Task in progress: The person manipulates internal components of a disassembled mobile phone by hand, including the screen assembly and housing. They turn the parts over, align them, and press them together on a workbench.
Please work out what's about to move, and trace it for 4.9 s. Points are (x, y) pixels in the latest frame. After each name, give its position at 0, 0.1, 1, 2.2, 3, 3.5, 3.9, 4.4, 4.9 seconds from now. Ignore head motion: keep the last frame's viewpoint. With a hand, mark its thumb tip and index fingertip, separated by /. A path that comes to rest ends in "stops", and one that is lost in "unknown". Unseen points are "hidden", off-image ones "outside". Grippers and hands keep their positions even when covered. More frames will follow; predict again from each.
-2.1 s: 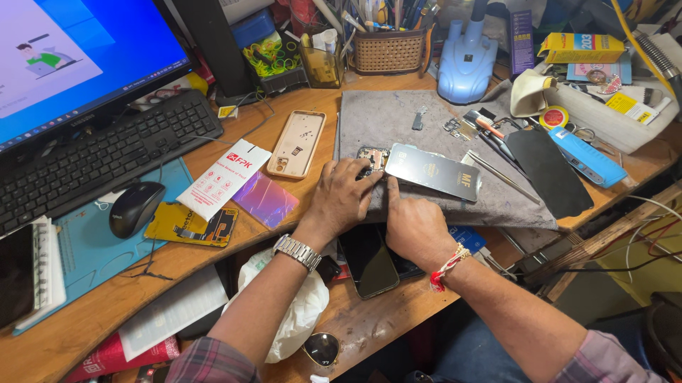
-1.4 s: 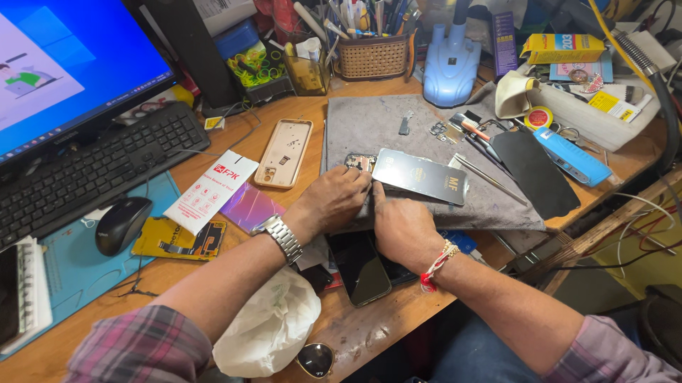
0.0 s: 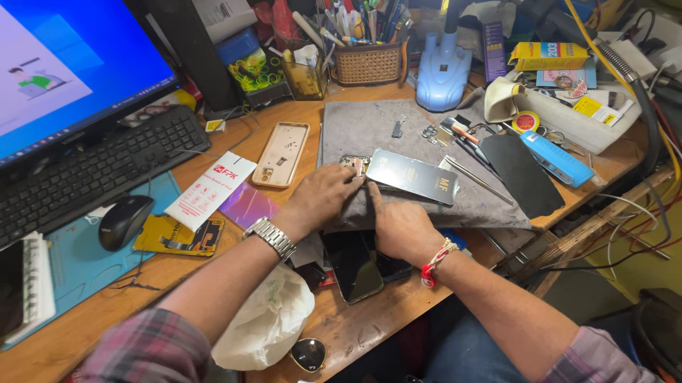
left hand: (347, 193)/(360, 180) (341, 195)/(358, 175) (349, 199)/(341, 194) (343, 194)/(359, 175) (341, 194)/(363, 180) (342, 193)/(364, 177) (344, 199)/(362, 181) (340, 199)/(358, 179) (339, 197)/(357, 174)
right hand: (384, 232)/(375, 178) (385, 232)/(376, 179) (382, 232)/(377, 178) (379, 227)/(378, 182) (403, 194)/(402, 159) (406, 196)/(399, 165) (367, 233)/(371, 199) (358, 221)/(372, 178) (351, 220)/(376, 174)

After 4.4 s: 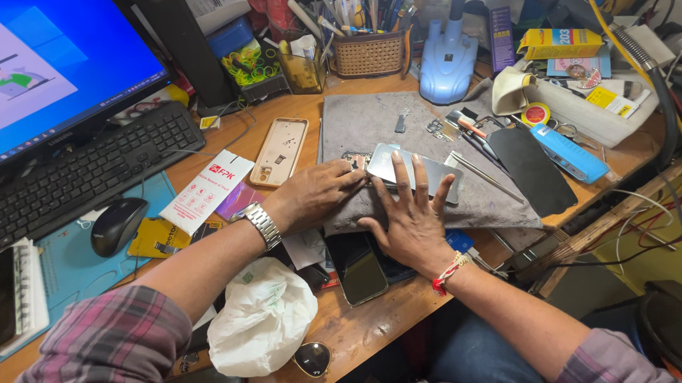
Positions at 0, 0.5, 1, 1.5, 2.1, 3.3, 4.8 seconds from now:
left hand: (342, 199)/(360, 178) (340, 197)/(359, 173) (344, 200)/(363, 176) (343, 198)/(362, 174) (344, 198)/(351, 184) (343, 195)/(358, 173) (339, 202)/(337, 186)

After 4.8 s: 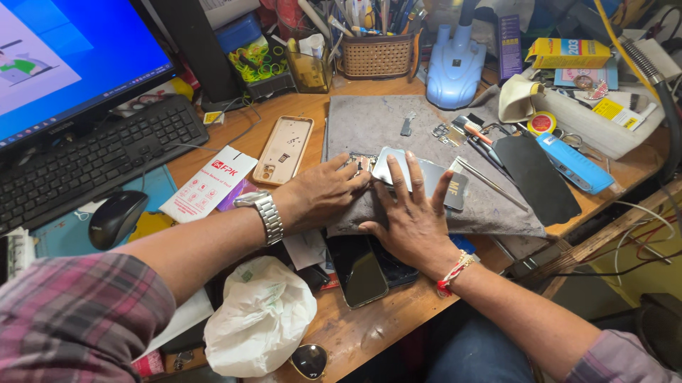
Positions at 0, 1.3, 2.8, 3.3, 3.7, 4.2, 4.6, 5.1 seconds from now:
left hand: (345, 203)/(343, 186) (364, 206)/(368, 178) (357, 211)/(364, 181) (353, 207)/(358, 175) (354, 205)/(361, 184) stops
right hand: (361, 226)/(378, 177) (364, 225)/(378, 177) (377, 226)/(376, 183) (375, 224)/(367, 180) (373, 225)/(367, 177) (364, 230)/(377, 185) (370, 224)/(383, 188) (365, 223)/(371, 182)

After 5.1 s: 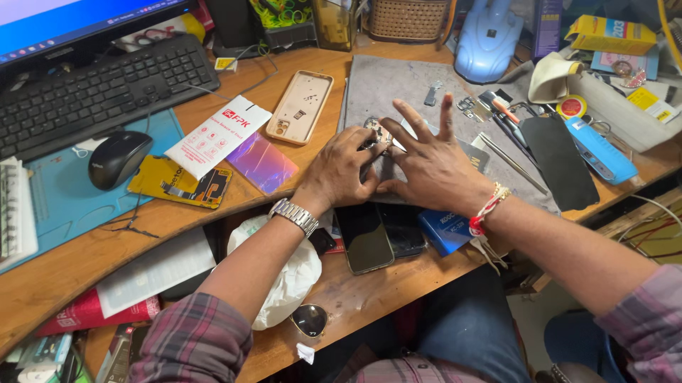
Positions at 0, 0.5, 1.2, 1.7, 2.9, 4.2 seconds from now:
black phone screen assembly with gold MF lettering: (445, 145) (443, 148) (436, 147) (436, 137) (428, 133) (429, 135)
opened phone body with exposed circuit board: (384, 133) (383, 135) (387, 134) (394, 143) stops
left hand: (371, 170)/(380, 147) (369, 170)/(378, 150) (374, 174)/(381, 145) (373, 173)/(382, 147) (372, 184)/(382, 149) (372, 182)/(382, 150)
right hand: (381, 190)/(391, 148) (381, 194)/(393, 146) (391, 193)/(399, 145) (433, 163)/(426, 110) (394, 184)/(399, 147) (391, 182)/(406, 150)

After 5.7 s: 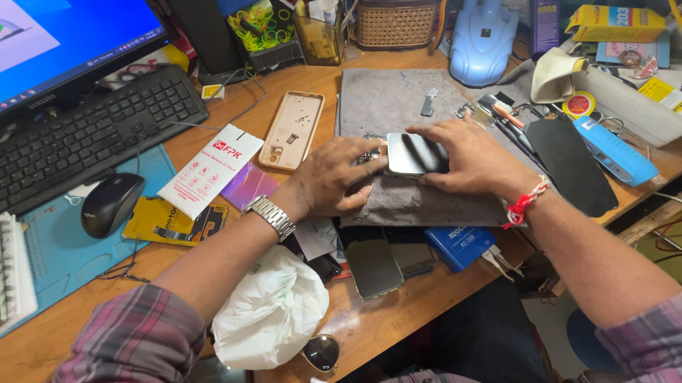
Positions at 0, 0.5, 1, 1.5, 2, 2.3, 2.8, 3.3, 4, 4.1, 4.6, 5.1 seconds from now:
black phone screen assembly with gold MF lettering: (432, 153) (404, 131) (388, 120) (389, 124) (394, 125) (398, 127) (407, 133) (410, 138) (399, 135) (397, 136) (398, 141) (406, 133)
opened phone body with exposed circuit board: (386, 160) (404, 166) stops
left hand: (367, 193)/(384, 160) (395, 175)/(374, 88) (376, 177)/(368, 112) (374, 176)/(368, 107) (377, 170)/(366, 101) (381, 175)/(369, 105) (391, 182)/(384, 112) (383, 213)/(373, 195) (393, 185)/(374, 168) (395, 178)/(379, 169) (393, 171)/(379, 166) (389, 153)/(391, 161)
right hand: (422, 183)/(409, 128) (414, 163)/(394, 83) (440, 115)/(452, 109) (406, 171)/(398, 137) (390, 162)/(386, 147) (383, 163)/(384, 136) (388, 168)/(392, 141) (395, 172)/(397, 148) (398, 155)/(399, 145) (398, 154)/(398, 145) (413, 152)/(420, 141) (424, 141)/(421, 135)

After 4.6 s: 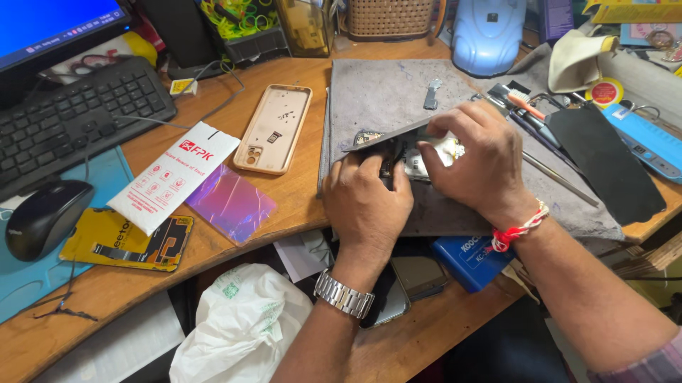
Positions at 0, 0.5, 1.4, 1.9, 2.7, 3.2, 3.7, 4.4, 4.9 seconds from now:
black phone screen assembly with gold MF lettering: (405, 130) (416, 119) (414, 117) (423, 121) (410, 139) stops
left hand: (400, 168)/(383, 162) (396, 145)/(398, 155) (361, 128)/(375, 139) (370, 132)/(387, 155) (394, 185)/(385, 169) (401, 185)/(390, 179) (377, 184)/(378, 165) (382, 190)/(382, 162) (383, 193)/(385, 167)
right hand: (423, 143)/(432, 130) (438, 129)/(435, 120) (406, 150)/(410, 130) (402, 150)/(398, 137) (407, 163)/(405, 150) (408, 165)/(413, 153) (410, 165)/(410, 154) stops

